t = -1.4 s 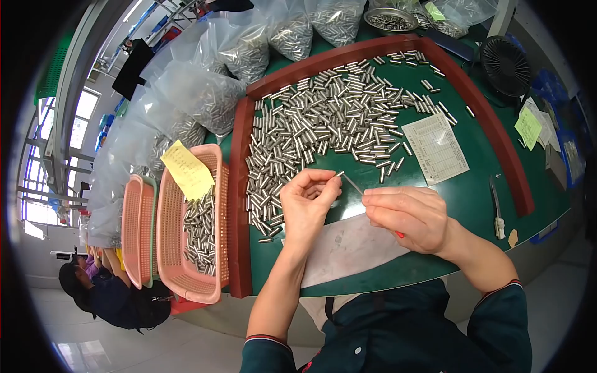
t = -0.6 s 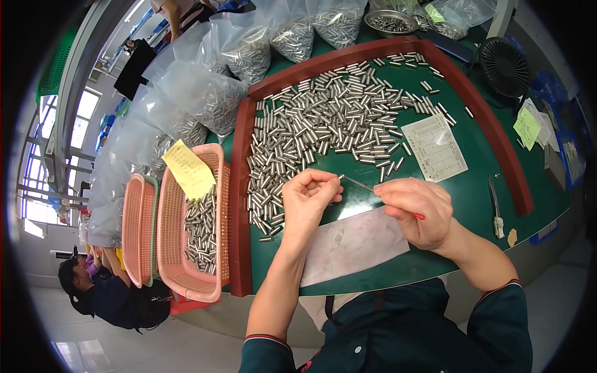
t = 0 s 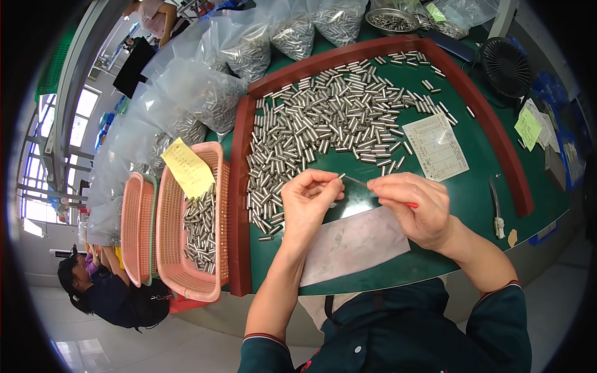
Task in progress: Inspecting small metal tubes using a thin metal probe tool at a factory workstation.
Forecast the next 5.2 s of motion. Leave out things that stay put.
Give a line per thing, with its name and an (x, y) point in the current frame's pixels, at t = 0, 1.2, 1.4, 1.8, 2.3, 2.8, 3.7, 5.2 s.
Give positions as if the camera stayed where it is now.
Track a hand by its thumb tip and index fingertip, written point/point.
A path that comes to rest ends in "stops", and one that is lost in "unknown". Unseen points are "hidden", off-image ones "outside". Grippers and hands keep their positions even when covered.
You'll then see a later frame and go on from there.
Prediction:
thin metal probe with red handle: (379, 190) (395, 192) (395, 193) (393, 194) (384, 199) (386, 195) hidden (384, 197)
left hand: (336, 182)/(335, 178) (326, 182)/(323, 172) (325, 179)/(328, 171) (327, 180)/(331, 172) (331, 181)/(332, 173) (323, 177)/(327, 171) (328, 179)/(330, 173) (322, 173)/(331, 175)
right hand: (373, 198)/(380, 190) (404, 199)/(405, 190) (393, 199)/(403, 195) (397, 199)/(400, 194) (374, 217)/(390, 205) (376, 212)/(390, 201) unknown

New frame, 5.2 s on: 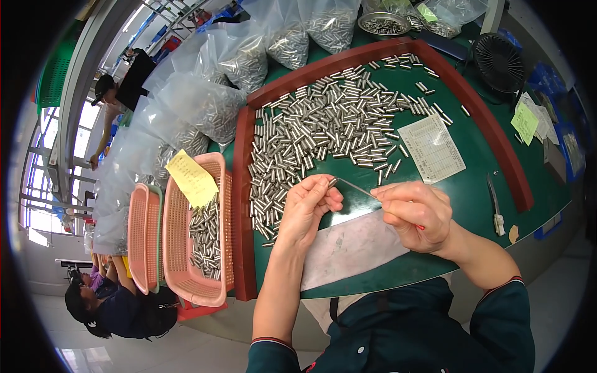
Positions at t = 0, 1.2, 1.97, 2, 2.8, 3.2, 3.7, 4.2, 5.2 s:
right hand: (378, 217)/(386, 206) (368, 222)/(379, 210) (378, 203)/(388, 196) (378, 203)/(388, 195) (383, 201)/(387, 193) (377, 203)/(384, 199) (374, 209)/(383, 202) (371, 206)/(380, 200) (376, 220)/(371, 214)

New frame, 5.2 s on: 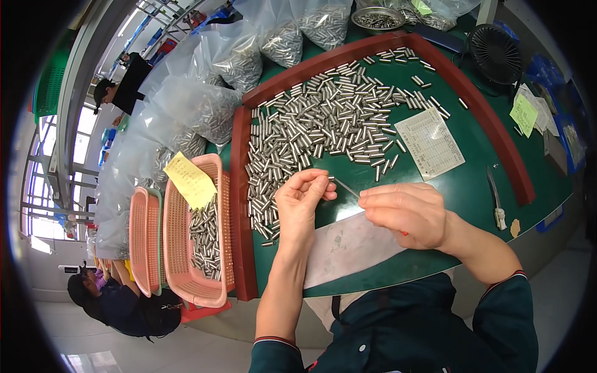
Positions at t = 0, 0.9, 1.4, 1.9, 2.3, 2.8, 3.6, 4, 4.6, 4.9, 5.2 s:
small silver metal tube: (329, 178) (322, 174) (311, 177) (317, 218) (304, 259) (290, 302) (315, 305) (316, 300) (315, 301) (306, 306) (291, 306)
thin metal probe with red handle: (369, 204) (369, 200) (380, 200) (378, 225) (374, 231) (375, 237) (372, 224) (371, 224) (371, 224) (371, 226) (374, 219)
left hand: (321, 178)/(322, 173) (310, 173)/(317, 172) (298, 170)/(309, 182) (309, 222)/(304, 215) (335, 247)/(328, 245) (280, 297)/(285, 296) (304, 304)/(313, 306) (308, 300)/(315, 302) (306, 301)/(312, 301) (297, 310)/(301, 301) (281, 308)/(286, 298)
right hand: (375, 217)/(369, 212) (372, 211)/(373, 207) (374, 210)/(382, 204) (368, 228)/(372, 223) (362, 233)/(366, 230) (366, 237)/(367, 236) (384, 222)/(377, 211) unknown

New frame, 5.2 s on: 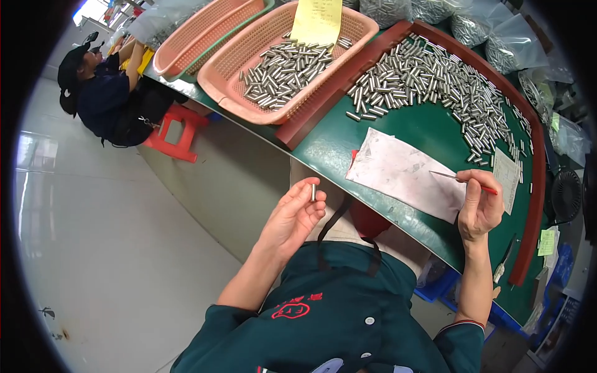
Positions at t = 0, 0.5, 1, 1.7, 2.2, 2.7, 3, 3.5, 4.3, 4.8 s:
small silver metal tube: (313, 192) (303, 189) (306, 184) (402, 133) (459, 104) (459, 104) (451, 109) hidden hidden hidden
thin metal probe with red handle: (465, 181) (465, 180) (465, 177) (431, 298) (397, 331) (379, 346) (444, 330) (562, 254) (551, 227) (552, 231)
left hand: (303, 186)/(313, 180) (290, 183)/(297, 187) (295, 182)/(289, 184) (411, 140)/(430, 108) (443, 109)/(457, 98) (444, 108)/(455, 97) (437, 111)/(448, 100) (442, 113)/(452, 102) (436, 126)/(444, 117) (436, 149)/(446, 143)
right hand: (468, 178)/(470, 174) (471, 179)/(474, 173) (470, 176)/(472, 170) (430, 302)/(428, 300) (422, 273)/(426, 269) (366, 342)/(364, 345) (461, 324)/(456, 332) (557, 256)/(558, 259) (547, 224)/(547, 233) (546, 226)/(544, 235)

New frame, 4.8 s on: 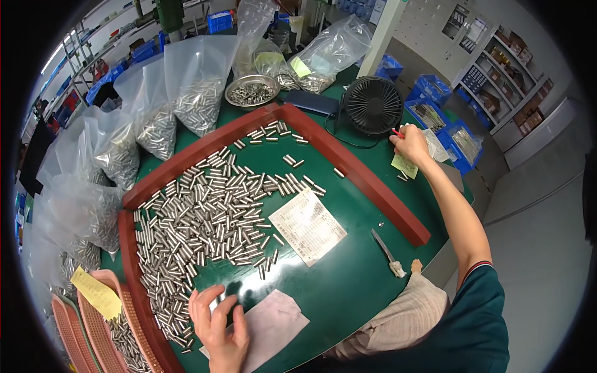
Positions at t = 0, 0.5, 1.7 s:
thin metal probe with red handle: (397, 133) (393, 128) (382, 174)
small black desk fan: (372, 105) (375, 106) (358, 129)
left hand: (232, 312)/(229, 305) (228, 303)/(225, 297) (218, 293)/(214, 289)
right hand: (389, 140)/(396, 146) (382, 137)/(391, 138) (420, 122)/(380, 154)

